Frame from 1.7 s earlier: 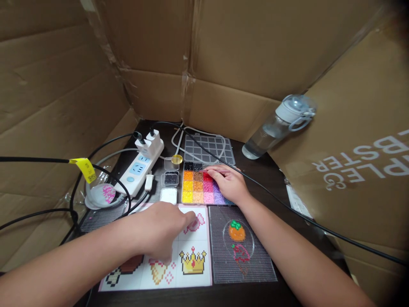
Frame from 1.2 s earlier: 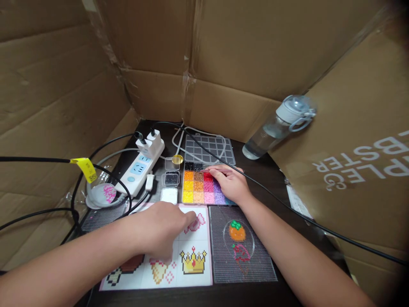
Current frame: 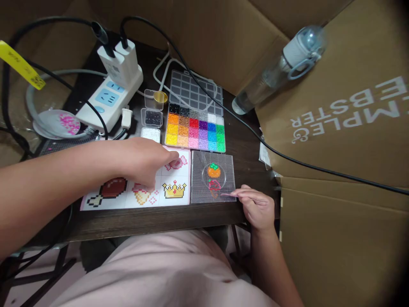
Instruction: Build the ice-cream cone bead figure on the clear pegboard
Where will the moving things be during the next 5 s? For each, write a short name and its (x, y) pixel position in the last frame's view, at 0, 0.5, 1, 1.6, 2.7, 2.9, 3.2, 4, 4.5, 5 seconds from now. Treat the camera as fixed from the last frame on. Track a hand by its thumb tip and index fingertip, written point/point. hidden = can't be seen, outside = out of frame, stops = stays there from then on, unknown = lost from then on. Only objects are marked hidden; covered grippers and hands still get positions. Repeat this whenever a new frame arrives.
pink tweezers: (244, 199) (246, 198) (245, 199) (242, 196) (214, 113) (205, 116) (205, 118) (205, 119) (217, 111) (251, 152)
right hand: (241, 195)/(236, 197) (238, 196)/(234, 197) (238, 195)/(234, 197) (237, 194)/(231, 196) (206, 108)/(199, 112) (200, 112)/(193, 118) (198, 115)/(192, 119) (200, 115)/(193, 120) (208, 104)/(202, 113) (251, 148)/(244, 151)

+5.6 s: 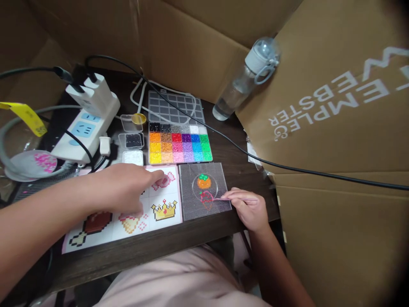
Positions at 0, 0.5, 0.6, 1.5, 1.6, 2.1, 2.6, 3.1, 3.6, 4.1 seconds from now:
pink tweezers: (235, 199) (234, 202) (234, 202) (236, 199) (237, 199) (237, 197) (228, 151) (181, 130) stops
left hand: (132, 208)/(158, 183) (134, 209)/(158, 184) (134, 209)/(158, 184) (135, 210)/(159, 184) (134, 212)/(158, 185) (136, 208)/(160, 185) (129, 218)/(157, 187) (131, 212)/(158, 186) stops
right hand: (230, 197)/(221, 200) (227, 200)/(221, 203) (227, 199)/(221, 203) (231, 198)/(229, 199) (231, 198)/(229, 199) (231, 197)/(231, 197) (226, 149)/(221, 148) (177, 127)/(171, 133) (178, 130)/(173, 135) (177, 130)/(173, 136)

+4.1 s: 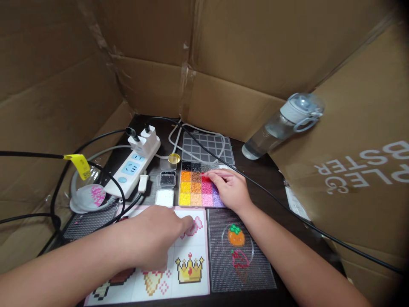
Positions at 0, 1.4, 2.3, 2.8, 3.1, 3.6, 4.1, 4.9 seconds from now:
pink tweezers: (215, 175) (288, 285) (284, 281) (266, 207) (224, 177) (215, 176) stops
left hand: (158, 261)/(185, 231) (159, 259)/(185, 226) (162, 256)/(185, 226) (157, 270)/(183, 231) stops
right hand: (209, 172)/(204, 177) (281, 279)/(273, 281) (278, 276)/(269, 276) (260, 205)/(251, 203) (218, 173)/(212, 177) (207, 173)/(203, 177) stops

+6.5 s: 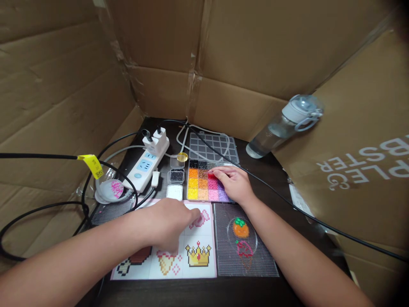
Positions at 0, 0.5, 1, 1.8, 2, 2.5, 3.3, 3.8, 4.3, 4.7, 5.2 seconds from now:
pink tweezers: (220, 172) (230, 169) (269, 209) (288, 266) (287, 267) (287, 267) (287, 267) (287, 266) (288, 264) (287, 261) (287, 257)
left hand: (171, 253)/(194, 221) (172, 259)/(195, 225) (172, 258)/(194, 224) (173, 243)/(192, 218) (173, 243)/(192, 217) (174, 244)/(193, 220) (174, 243)/(192, 219) (175, 243)/(193, 218) (172, 245)/(194, 221) stops
right hand: (214, 170)/(208, 174) (222, 165)/(217, 168) (264, 213)/(255, 212) (279, 261)/(269, 262) (277, 260)/(268, 261) (275, 260)/(269, 261) (276, 261)/(269, 262) (282, 262)/(274, 262) (279, 259)/(279, 260) (278, 258)/(277, 257) (278, 252)/(277, 249)

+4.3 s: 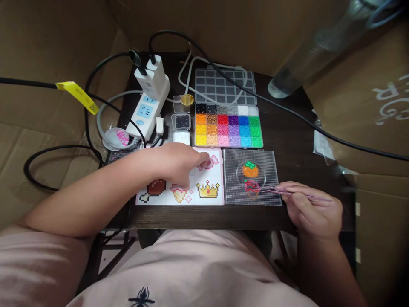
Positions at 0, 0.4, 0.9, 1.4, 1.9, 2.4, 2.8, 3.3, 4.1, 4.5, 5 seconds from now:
pink tweezers: (297, 194) (296, 192) (297, 189) (298, 190) (294, 188) (292, 184) (289, 179) (297, 179) stops
right hand: (288, 191)/(287, 191) (286, 190)/(285, 189) (287, 186)/(287, 184) (286, 186)/(285, 184) (287, 184)/(283, 181) (284, 181)/(279, 179) (284, 178)/(275, 177) (285, 176)/(279, 173) (289, 177)/(283, 176) stops

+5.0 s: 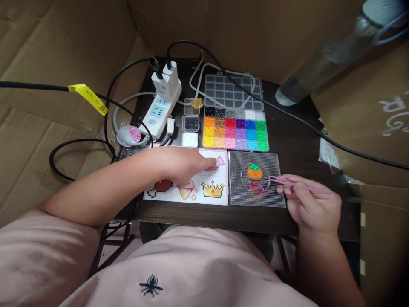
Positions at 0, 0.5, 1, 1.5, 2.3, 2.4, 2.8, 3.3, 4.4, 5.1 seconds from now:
pink tweezers: (299, 185) (298, 183) (282, 127) (241, 126) (236, 127) stops
right hand: (290, 182)/(287, 181) (298, 181)/(290, 177) (273, 120)/(263, 125) (233, 124)/(227, 126) stops

